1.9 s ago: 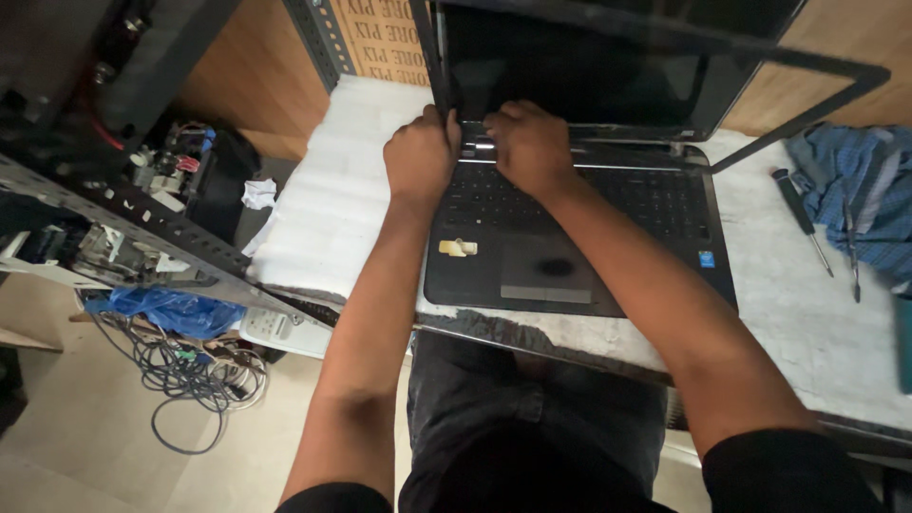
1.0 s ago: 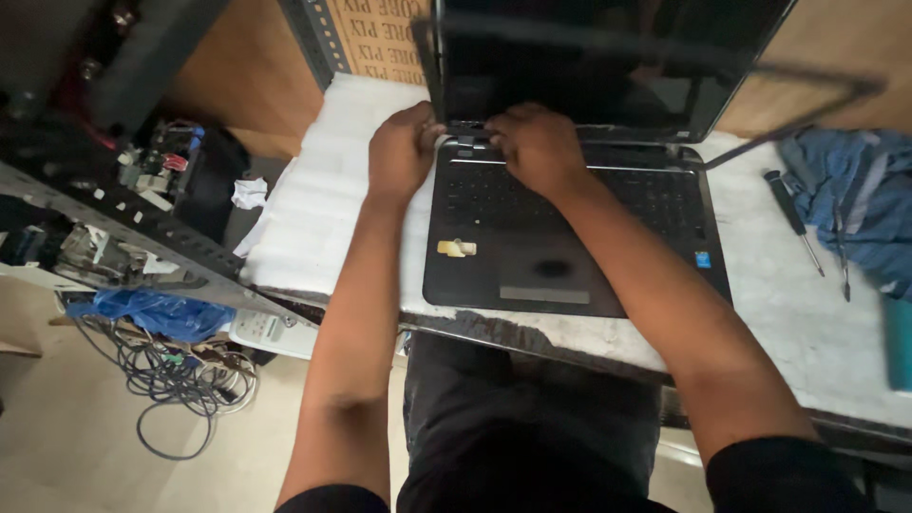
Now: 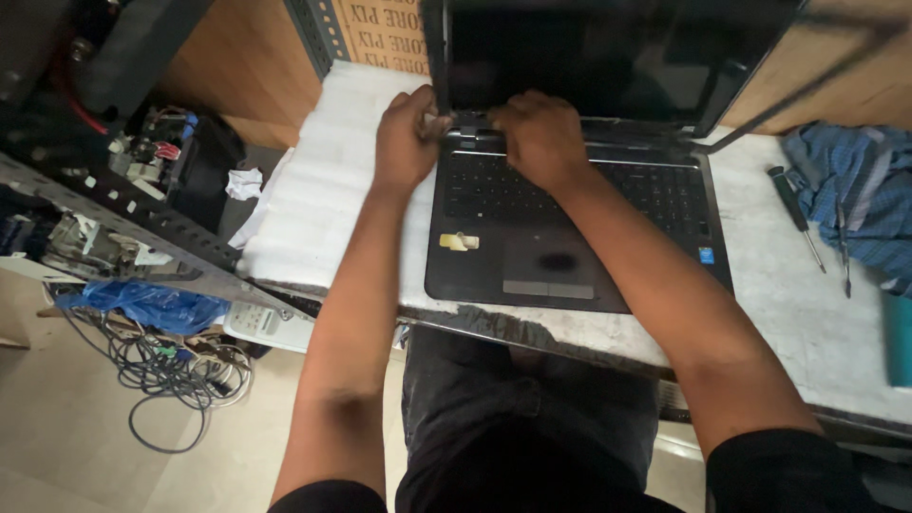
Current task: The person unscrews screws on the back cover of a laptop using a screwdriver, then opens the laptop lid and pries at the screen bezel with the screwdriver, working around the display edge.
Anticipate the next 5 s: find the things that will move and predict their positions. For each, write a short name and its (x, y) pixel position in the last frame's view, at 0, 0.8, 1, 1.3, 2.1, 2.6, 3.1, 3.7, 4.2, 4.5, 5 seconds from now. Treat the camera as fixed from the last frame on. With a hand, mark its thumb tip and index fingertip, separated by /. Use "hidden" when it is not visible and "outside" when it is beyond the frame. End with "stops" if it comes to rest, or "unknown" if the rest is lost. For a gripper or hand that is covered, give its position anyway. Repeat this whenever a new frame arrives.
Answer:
black laptop: (581, 151) (581, 151) (581, 151) (581, 151) (575, 149) (577, 143) (582, 141) (574, 142) (566, 144) stops
black plastic screen bezel: (627, 71) (586, 207) (581, 212) stops
dark green-handled screwdriver: (798, 217) (798, 217) (798, 217) (798, 217) (798, 217) (798, 217) (798, 217) (798, 217) (800, 187) (802, 170) (804, 144)
left hand: (445, 120)/(443, 105) (423, 144)/(446, 138) (434, 138)/(448, 133) (447, 133)/(434, 119) (440, 104)/(445, 120) (434, 74)/(444, 86) (444, 81)/(442, 94) (440, 78)/(439, 103) stops
right hand: (510, 134)/(499, 117) (479, 202)/(485, 154) (479, 359)/(460, 307) (748, 146)/(749, 154) (708, 132)/(714, 140) (719, 119)/(753, 105) (722, 117)/(734, 103) (720, 127)/(718, 108) (746, 172)/(769, 160) (746, 192)/(760, 176) (795, 169)/(804, 134)

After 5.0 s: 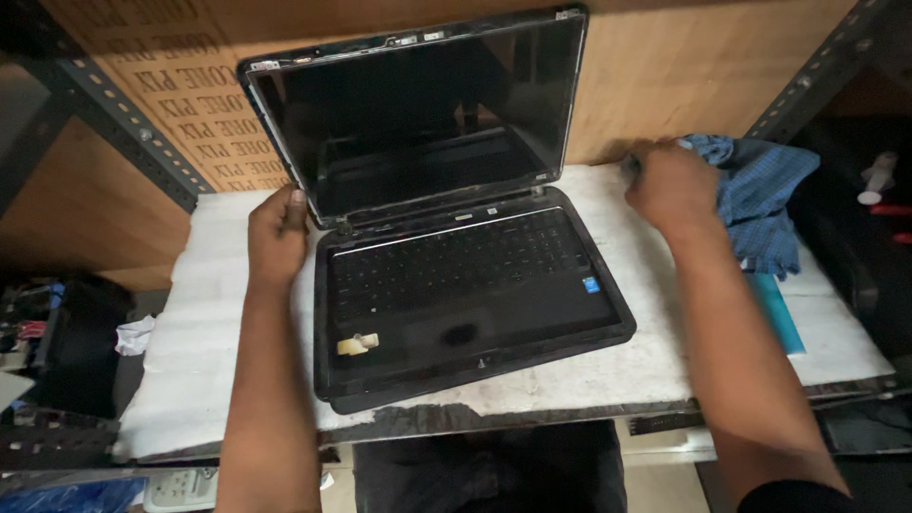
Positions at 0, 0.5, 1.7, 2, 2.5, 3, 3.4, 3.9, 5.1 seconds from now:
dark green-handled screwdriver: (634, 167) (641, 91) (624, 88) (624, 83) (628, 80) (635, 79) (635, 81) (626, 82) (609, 32)
right hand: (640, 185)/(636, 155) (655, 113)/(677, 114) (642, 120)/(652, 110) (650, 115)/(651, 111) (659, 107)/(651, 108) (660, 109)/(664, 96) (646, 112)/(660, 91) (636, 112)/(652, 88) (646, 32)/(658, 47)

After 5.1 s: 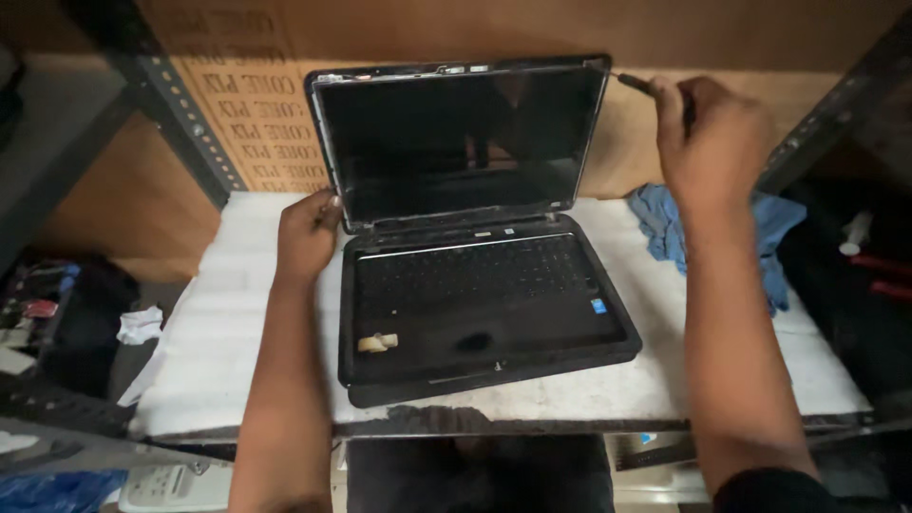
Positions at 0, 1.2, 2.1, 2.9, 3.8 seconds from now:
dark green-handled screwdriver: (640, 86) (630, 78) (637, 71) (636, 75) (654, 73)
right hand: (665, 88)/(673, 102) (629, 99)/(648, 62) (644, 73)/(660, 58) (638, 80)/(649, 62) (665, 89)/(674, 74)

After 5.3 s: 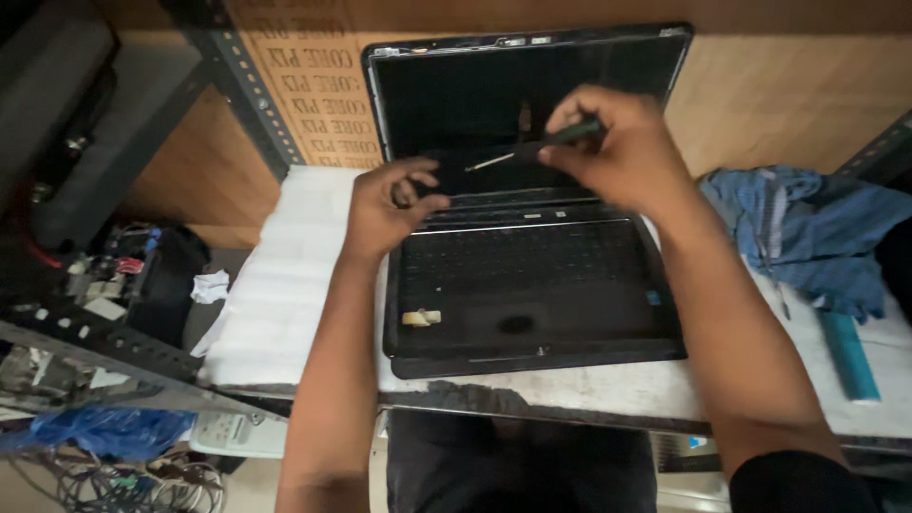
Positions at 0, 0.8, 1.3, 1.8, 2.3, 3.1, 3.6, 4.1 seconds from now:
dark green-handled screwdriver: (542, 144) (520, 163) (508, 137) (440, 72) (435, 78) (432, 82) (412, 54) hidden
left hand: (441, 203)/(432, 169) (456, 220)/(458, 210) (424, 173)/(427, 173) (394, 156)/(391, 151) stops
right hand: (545, 154)/(557, 134) (527, 170)/(537, 150) (526, 143)/(532, 125) (451, 89)/(465, 72) (440, 94)/(454, 72) (437, 99)/(451, 79) (407, 70)/(441, 69) (398, 43)/(377, 26)

